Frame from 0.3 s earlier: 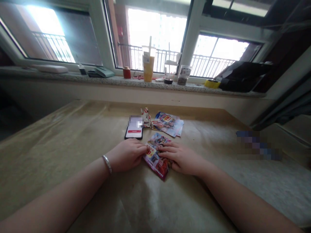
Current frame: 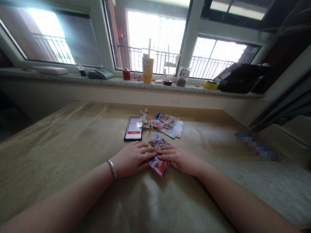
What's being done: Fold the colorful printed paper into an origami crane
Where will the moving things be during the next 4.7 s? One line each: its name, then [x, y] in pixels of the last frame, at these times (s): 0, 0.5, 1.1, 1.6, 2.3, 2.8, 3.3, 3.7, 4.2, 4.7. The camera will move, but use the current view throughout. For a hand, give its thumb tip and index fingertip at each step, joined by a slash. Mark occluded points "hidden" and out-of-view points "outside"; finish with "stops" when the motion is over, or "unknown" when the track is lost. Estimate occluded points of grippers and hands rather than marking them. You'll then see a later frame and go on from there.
left hand: [150, 163]/[157, 155] [153, 167]/[159, 164] [151, 160]/[155, 162] [151, 156]/[158, 150] [156, 163]/[161, 160] [157, 162]/[162, 158] [157, 161]/[162, 158] [157, 159]/[162, 154] stops
right hand: [169, 161]/[156, 159] [172, 162]/[163, 168] [167, 153]/[162, 154] [165, 150]/[166, 152] [168, 149]/[169, 152] [168, 148]/[169, 150] [167, 147]/[165, 147] [166, 145]/[163, 146] [163, 151]/[158, 147] [164, 150]/[159, 147]

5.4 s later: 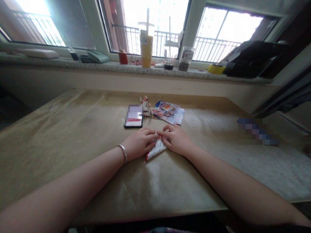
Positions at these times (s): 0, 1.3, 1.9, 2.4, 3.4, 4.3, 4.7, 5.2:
left hand: [155, 143]/[160, 139] [157, 143]/[162, 139] [159, 148]/[161, 140] stops
right hand: [162, 138]/[156, 133] [164, 140]/[162, 140] [173, 147]/[169, 150] [175, 148]/[170, 152] [182, 142]/[179, 146] [189, 137]/[185, 140] [190, 136]/[188, 139] [186, 134]/[182, 136]

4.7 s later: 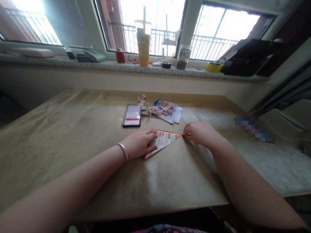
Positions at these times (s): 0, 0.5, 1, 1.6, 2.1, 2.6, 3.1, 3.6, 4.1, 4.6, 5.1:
colorful printed paper square: [160, 140] [161, 140] [159, 141] [158, 136] [159, 134] [157, 135] [156, 135] stops
left hand: [156, 147]/[157, 138] [156, 147]/[157, 138] [156, 147]/[158, 138] [149, 143]/[157, 142] [156, 148]/[163, 145] [150, 146]/[156, 146] [147, 144]/[148, 147] [142, 144]/[143, 147] [134, 144]/[137, 148] [130, 144]/[133, 149] [129, 143]/[131, 147]
right hand: [188, 135]/[185, 138] [183, 132]/[180, 134] [171, 142]/[167, 145] [170, 143]/[164, 143] stops

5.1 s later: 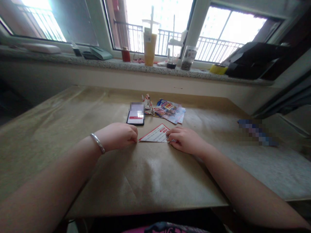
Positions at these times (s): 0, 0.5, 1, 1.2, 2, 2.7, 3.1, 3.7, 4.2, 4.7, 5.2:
colorful printed paper square: [159, 135] [161, 131] [162, 131] [162, 131] [164, 132] [162, 132] [162, 133] [161, 128] [161, 130] [160, 135] [160, 133]
left hand: [133, 140]/[135, 145] [148, 144]/[154, 142] [143, 142]/[143, 144] [141, 141]/[141, 145] [146, 139]/[141, 141] [149, 139]/[153, 132] [148, 138]/[155, 132] [148, 132]/[154, 121] [154, 138]/[158, 138] [152, 146]/[161, 144] [154, 154]/[159, 149]
right hand: [172, 142]/[169, 143] [174, 138]/[166, 141] [182, 138]/[176, 143] [184, 138]/[179, 142] [191, 133]/[188, 136] [172, 138]/[171, 129] [173, 136]/[171, 130] [174, 133]/[176, 136] [171, 142]/[173, 144] [169, 147]/[168, 148] [168, 146]/[167, 147]

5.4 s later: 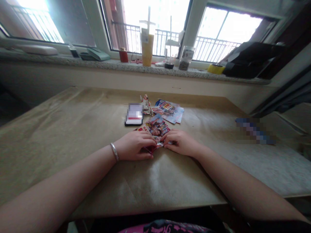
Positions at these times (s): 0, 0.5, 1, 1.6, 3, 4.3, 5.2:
left hand: [152, 157]/[157, 150] [152, 140]/[149, 143] [150, 136]/[146, 138] [149, 140]/[149, 139] [150, 142]/[149, 139] [151, 144]/[153, 137] [154, 146]/[157, 139]
right hand: [165, 146]/[165, 148] [165, 146]/[162, 144] [164, 143]/[159, 143] [166, 142]/[161, 142] [164, 140]/[162, 140] [164, 139]/[161, 138] [168, 139]/[166, 140]

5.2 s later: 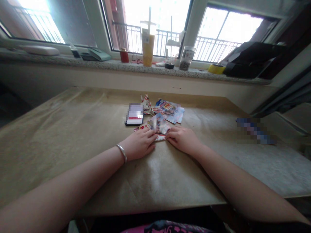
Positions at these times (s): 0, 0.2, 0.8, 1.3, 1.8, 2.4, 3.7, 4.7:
right hand: [168, 138]/[166, 140] [168, 138]/[167, 140] [171, 138]/[169, 141] [173, 140]/[168, 142] [176, 139]/[173, 141] [180, 139]/[177, 141] [182, 139]/[181, 142] [172, 143]/[170, 143]

